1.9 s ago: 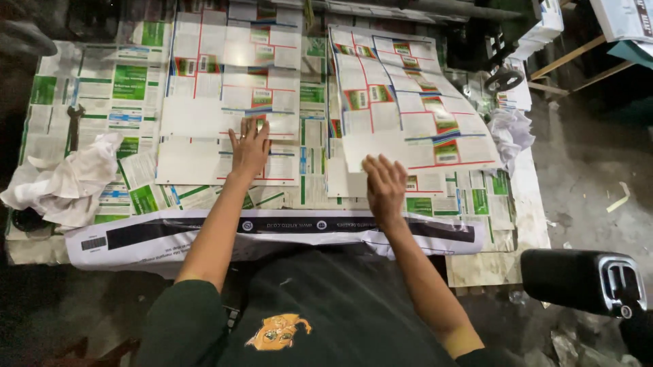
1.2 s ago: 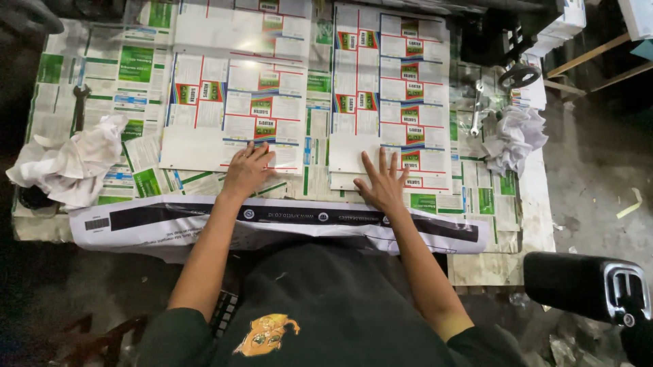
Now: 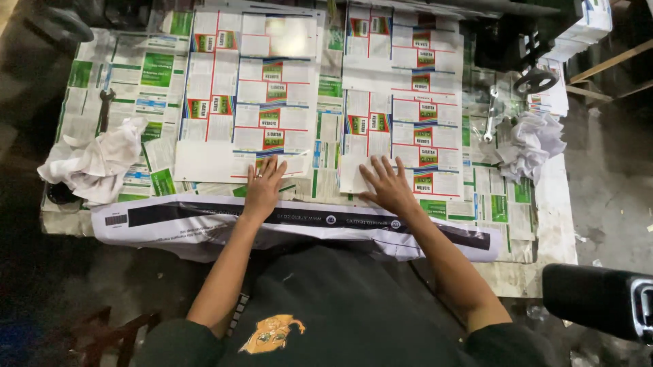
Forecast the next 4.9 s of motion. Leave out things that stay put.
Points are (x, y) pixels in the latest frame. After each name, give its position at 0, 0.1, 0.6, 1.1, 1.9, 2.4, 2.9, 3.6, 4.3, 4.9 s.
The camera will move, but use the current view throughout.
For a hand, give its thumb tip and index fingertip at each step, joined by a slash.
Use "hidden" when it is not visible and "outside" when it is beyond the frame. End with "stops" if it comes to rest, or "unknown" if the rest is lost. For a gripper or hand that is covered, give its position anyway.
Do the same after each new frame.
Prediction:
printed label sheet: (250, 94) (251, 91) (252, 81) (251, 60) (252, 27) hidden hidden hidden hidden hidden
printed label sheet: (402, 133) (403, 126) (400, 119) (415, 103) (396, 101) (394, 83) (396, 58) (396, 58) hidden hidden
printed label sheet: hidden hidden hidden hidden (242, 111) (243, 95) (238, 89) (251, 83) (253, 57) (253, 34)
printed label sheet: hidden hidden hidden hidden hidden hidden (396, 154) (396, 154) (401, 123) (396, 123)
left hand: (282, 180)/(284, 163) (281, 179)/(285, 160) (281, 169)/(285, 152) (285, 140)/(289, 120) (274, 180)/(275, 168) (269, 178)/(274, 159) (261, 158)/(263, 137) (278, 164)/(283, 147) (287, 130)/(282, 108) (283, 181)/(286, 167)
right hand: (359, 199)/(363, 165) (366, 190)/(363, 171) (389, 206)/(387, 188) (420, 167)/(420, 147) (363, 197)/(377, 171) (355, 177)/(370, 150) (352, 178)/(367, 145) (357, 211)/(362, 182) (379, 193)/(373, 181) (387, 169)/(385, 163)

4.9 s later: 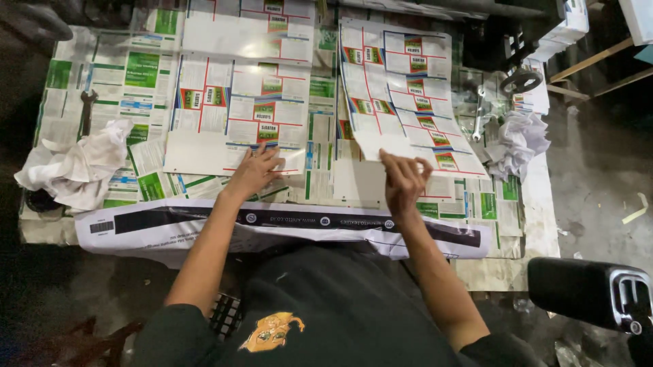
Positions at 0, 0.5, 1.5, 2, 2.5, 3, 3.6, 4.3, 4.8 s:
printed label sheet: (403, 100) (394, 99) (389, 36) (389, 36) hidden hidden hidden hidden hidden
printed label sheet: (240, 110) (244, 93) (244, 89) (239, 81) (261, 59) (264, 53) (246, 24) hidden hidden
printed label sheet: hidden hidden (392, 129) (392, 129) (407, 124) (418, 120) (393, 101) (382, 81) (391, 56)
printed label sheet: hidden hidden hidden hidden hidden (235, 144) (235, 144) (236, 88) (232, 89)
left hand: (280, 176)/(282, 162) (278, 176)/(280, 159) (275, 179)/(277, 163) (273, 162)/(276, 148) (284, 137)/(289, 122) (290, 150)/(286, 123) (279, 178)/(279, 153) (272, 170)/(276, 158) (272, 174)/(277, 161)
right hand: (384, 160)/(382, 154) (373, 189)/(380, 167) (358, 200)/(362, 167) (357, 197)/(364, 165) (372, 204)/(372, 176) (393, 165)/(388, 160) (360, 190)/(358, 174) (355, 161)/(354, 146) (362, 155)/(368, 132)

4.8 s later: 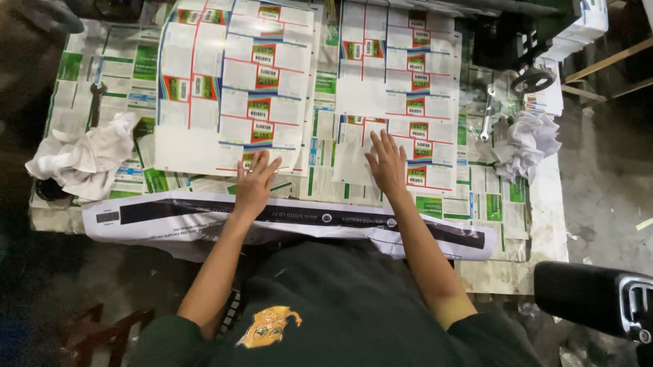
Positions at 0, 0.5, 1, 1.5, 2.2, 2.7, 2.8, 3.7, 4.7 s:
printed label sheet: (398, 59) (393, 37) (393, 37) hidden hidden hidden hidden hidden hidden
printed label sheet: (237, 87) (240, 81) (243, 65) (250, 45) (247, 6) hidden hidden hidden hidden
printed label sheet: (396, 153) (396, 153) (391, 123) (386, 102) (387, 95) (384, 75) (387, 74) (391, 42) hidden
printed label sheet: hidden hidden hidden (232, 128) (232, 128) (237, 76) (241, 77) (239, 77) (258, 48)
left hand: (275, 173)/(281, 160) (276, 161)/(280, 148) (279, 144)/(283, 131) (294, 155)/(289, 119) (281, 175)/(281, 158) (276, 159)/(282, 145) (268, 150)/(274, 132) (273, 156)/(278, 138) (214, 135)/(179, 122)
right hand: (367, 156)/(373, 133) (357, 195)/(366, 163) (361, 194)/(368, 174) (402, 149)/(399, 139) (363, 178)/(361, 162) (363, 153)/(358, 135) (364, 148)/(361, 131) (356, 199)/(360, 184) (311, 139)/(320, 139)

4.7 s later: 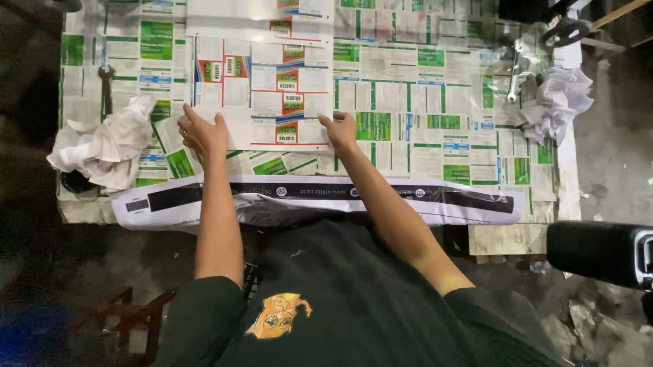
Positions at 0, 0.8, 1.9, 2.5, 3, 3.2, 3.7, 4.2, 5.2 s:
stack of printed label sheets: (261, 92) (268, 76) (409, 75) (404, 85) stops
printed label sheet: hidden hidden (243, 65) (244, 73) (241, 67) (240, 70) (241, 56) (244, 49) outside
printed label sheet: hidden hidden hidden (403, 73) (399, 59) (395, 52) (395, 25) outside hidden
left hand: (220, 115)/(183, 103) (214, 134)/(204, 131) (185, 122)/(160, 98) (250, 152)/(257, 136) (254, 157)/(258, 145) (252, 151)/(250, 146) (251, 154)/(258, 136) (252, 136)/(263, 119) (280, 173)/(265, 125)
right hand: (319, 114)/(328, 114) (335, 124)/(341, 118) (445, 139)/(469, 116) (413, 156)/(404, 146) (403, 146)/(395, 131) (395, 138)/(389, 121) (388, 139)/(393, 113) (384, 174)/(384, 147) (389, 179)/(397, 147)

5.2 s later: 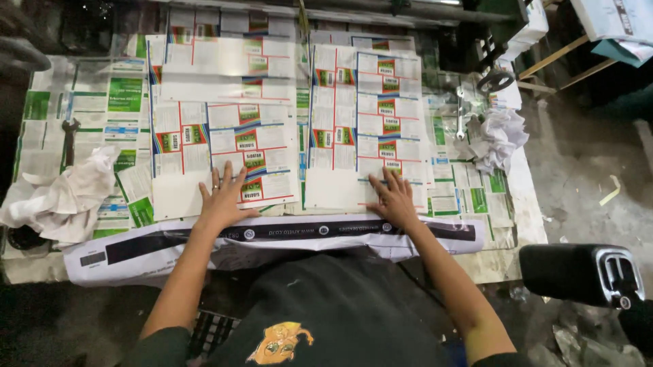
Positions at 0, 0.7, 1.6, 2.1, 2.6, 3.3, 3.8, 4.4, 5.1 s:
printed label sheet: (365, 127) (360, 117) (367, 113) (359, 98) (359, 106) (354, 83) (357, 55) hidden hidden
printed label sheet: (225, 138) (219, 117) (217, 116) (212, 118) (213, 119) (220, 126) (222, 108) (221, 86) (218, 54)
printed label sheet: hidden hidden hidden hidden hidden (371, 159) (371, 159) (372, 117) (362, 123)
left hand: (259, 210)/(242, 165) (242, 189)/(242, 177) (245, 199)/(248, 187) (244, 204)/(246, 189) (244, 204)/(247, 190) (230, 193)/(237, 177) (234, 185)/(245, 171) (235, 158)/(245, 147) (252, 219)/(244, 185)
right hand: (367, 207)/(370, 176) (363, 200)/(362, 175) (376, 184)/(374, 179) (374, 173)/(359, 162) (375, 177)/(361, 165) (353, 151)/(351, 132) (362, 208)/(364, 179) (387, 188)/(386, 184) (373, 205)/(366, 190)

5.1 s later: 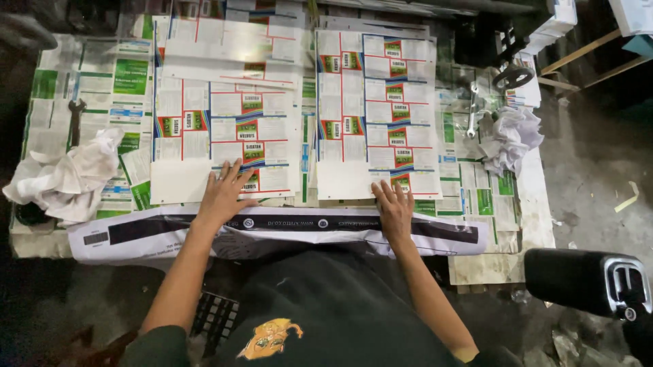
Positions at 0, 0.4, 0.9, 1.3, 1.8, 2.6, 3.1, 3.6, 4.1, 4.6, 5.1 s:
printed label sheet: (375, 114) (375, 101) (367, 79) (372, 66) (371, 40) hidden hidden hidden hidden hidden hidden
printed label sheet: (222, 131) (220, 117) (215, 102) (212, 94) (226, 85) (233, 60) (235, 35) (235, 35) hidden hidden hidden
printed label sheet: hidden hidden hidden (374, 144) (374, 144) (382, 107) (387, 114) (375, 104) (374, 84) (375, 67) (376, 47)
printed label sheet: hidden hidden hidden hidden hidden hidden (227, 129) (227, 129) (226, 102) (227, 93) (225, 92)
left hand: (257, 204)/(251, 169) (237, 187)/(245, 172) (238, 188)/(241, 170) (205, 164)/(209, 142) (245, 173)/(252, 156) (256, 132)/(262, 120) (266, 180)/(256, 145) (256, 197)/(254, 170) (244, 185)/(245, 184) (236, 156)/(234, 149) (247, 183)/(252, 169)
right hand: (380, 200)/(374, 184) (376, 187)/(371, 167) (372, 158)/(363, 139) (367, 139)/(372, 117) (363, 204)/(367, 170) (388, 170)/(386, 151) (407, 168)/(406, 160) (381, 187)/(373, 172) (376, 165)/(371, 149) (377, 137)/(374, 121) (365, 194)/(371, 159)

